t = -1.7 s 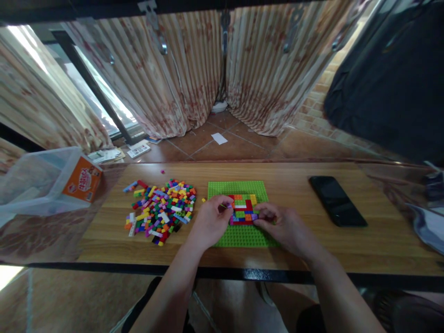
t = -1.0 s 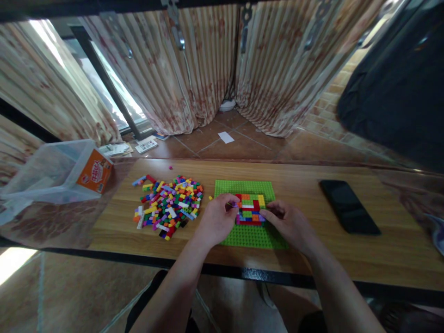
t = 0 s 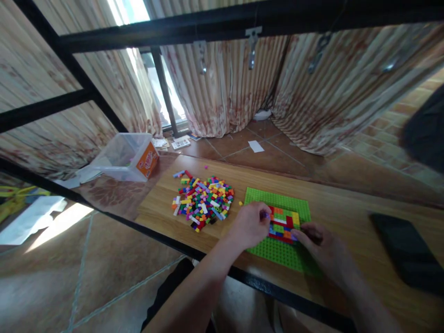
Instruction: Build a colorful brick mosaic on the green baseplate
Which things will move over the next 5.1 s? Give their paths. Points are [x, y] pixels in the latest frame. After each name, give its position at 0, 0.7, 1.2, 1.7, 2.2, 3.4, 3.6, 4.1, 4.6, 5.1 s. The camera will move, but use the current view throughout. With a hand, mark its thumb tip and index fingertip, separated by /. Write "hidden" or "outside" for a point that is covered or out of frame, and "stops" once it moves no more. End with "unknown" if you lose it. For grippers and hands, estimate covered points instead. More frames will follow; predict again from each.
small yellow brick: [240, 203] [240, 203] [240, 203] [240, 203] [240, 203] [241, 204] [246, 206] [263, 215] [269, 226] hidden
left hand: [265, 220]/[272, 218] [261, 222]/[267, 223] [265, 225]/[273, 224] [266, 217]/[267, 217] [271, 219]/[268, 214] [237, 204]/[245, 204] [237, 206]/[243, 208] [259, 217]/[266, 221] [266, 229]/[276, 226] [268, 227]/[278, 219]
right hand: [291, 232]/[297, 232] [303, 223]/[299, 224] [301, 224]/[297, 225] stops

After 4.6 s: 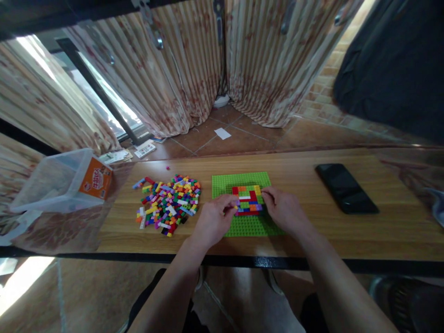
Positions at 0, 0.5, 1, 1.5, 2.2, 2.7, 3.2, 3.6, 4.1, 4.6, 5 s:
small magenta brick: [168, 167] [168, 167] [168, 167] [168, 167] [168, 167] [194, 183] [231, 204] [234, 207] stops
left hand: [234, 210]/[241, 205] [236, 208]/[243, 197] [237, 209]/[237, 197] [237, 213]/[238, 198] [160, 165]/[162, 160] [167, 167]/[169, 167] [228, 207]/[236, 209] [232, 209]/[236, 200] [236, 206]/[235, 194] [232, 201]/[234, 195] [236, 201]/[235, 195]

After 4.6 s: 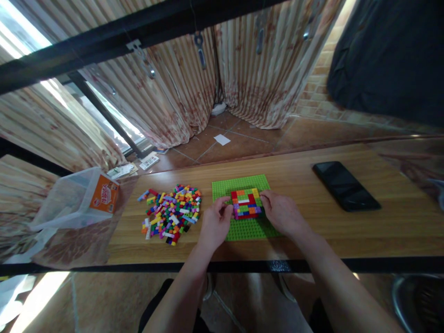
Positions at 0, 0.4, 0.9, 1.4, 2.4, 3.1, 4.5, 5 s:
left hand: [231, 206]/[233, 200] [236, 206]/[234, 201] [234, 205]/[235, 200] [238, 209]/[235, 201] [223, 203]/[223, 195] [122, 204]/[127, 202] [88, 224]/[90, 222] [88, 219]/[93, 218]
right hand: [262, 197]/[259, 201] [262, 196]/[260, 200] [262, 197]/[260, 200] [262, 197]/[261, 200] [260, 188]/[262, 187] [176, 238]/[175, 231] [154, 200]/[160, 198] [154, 195]/[158, 200]

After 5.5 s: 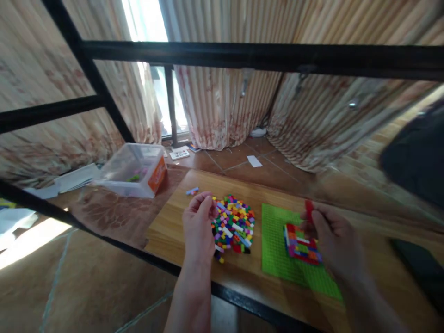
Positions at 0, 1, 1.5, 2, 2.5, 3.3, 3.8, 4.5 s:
long red brick: [309, 211] [301, 252] [303, 254] [309, 256] [306, 255] [327, 263] [268, 228] hidden
left hand: [217, 196]/[213, 195] [289, 244]/[294, 244] [292, 245]/[294, 245] [294, 245]/[296, 246] [289, 244]/[296, 248] [315, 256]/[317, 261] [258, 223]/[261, 228] [231, 220]/[235, 223]
right hand: [311, 209]/[305, 210] [307, 250]/[302, 253] [312, 250]/[311, 254] [323, 247]/[318, 247] [328, 248]/[319, 244] [344, 248]/[333, 247] [317, 254]/[307, 249] [248, 252]/[244, 251]

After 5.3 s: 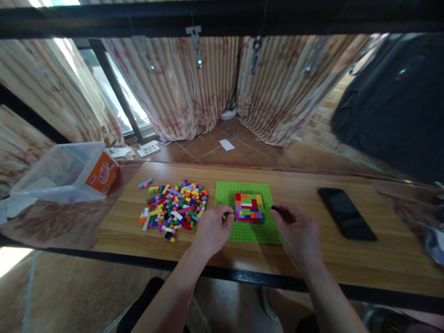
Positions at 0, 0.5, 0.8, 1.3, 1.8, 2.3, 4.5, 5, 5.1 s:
small black brick: [273, 208] [265, 214] [265, 214] [262, 214] [264, 215] [263, 215] hidden hidden hidden
long white brick: hidden hidden hidden hidden hidden hidden [146, 215] [154, 197] [171, 195]
left hand: [230, 214]/[235, 216] [235, 213]/[237, 216] [235, 215]/[236, 216] [235, 215]/[236, 216] [235, 215]/[236, 216] [235, 215]/[236, 215] [145, 216]/[148, 216] [158, 196]/[157, 199] [174, 196]/[173, 196]
right hand: [272, 211]/[270, 208] [271, 216]/[263, 213] [270, 217]/[264, 215] [264, 217]/[262, 216] [265, 210]/[264, 212] [262, 211]/[262, 217] unknown

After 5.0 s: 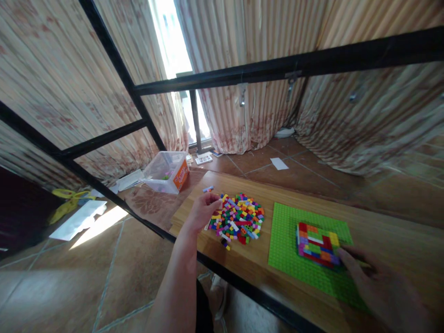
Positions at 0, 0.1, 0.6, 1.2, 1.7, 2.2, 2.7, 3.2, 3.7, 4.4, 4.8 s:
long white brick: [221, 202] [237, 204] [304, 241] [303, 247] [303, 249] [323, 244] [329, 243] [329, 248] [312, 250] [311, 249] [308, 248]
left hand: [224, 202]/[222, 204] [240, 206]/[237, 205] [304, 249]/[308, 246] [307, 246]/[308, 247] [305, 246]/[307, 249] [236, 205]/[238, 208] [229, 211]/[231, 209] [287, 238]/[293, 239] [298, 246]/[301, 249] [299, 249]/[302, 250] [299, 246]/[300, 253]
right hand: [339, 251]/[340, 252] [348, 247]/[347, 249] [307, 246]/[299, 238] [305, 245]/[301, 241] [304, 246]/[303, 240] [327, 245]/[325, 235] [333, 250]/[336, 241] [333, 250]/[328, 247] [317, 250]/[312, 247] [322, 252]/[319, 250] [318, 250]/[313, 251]

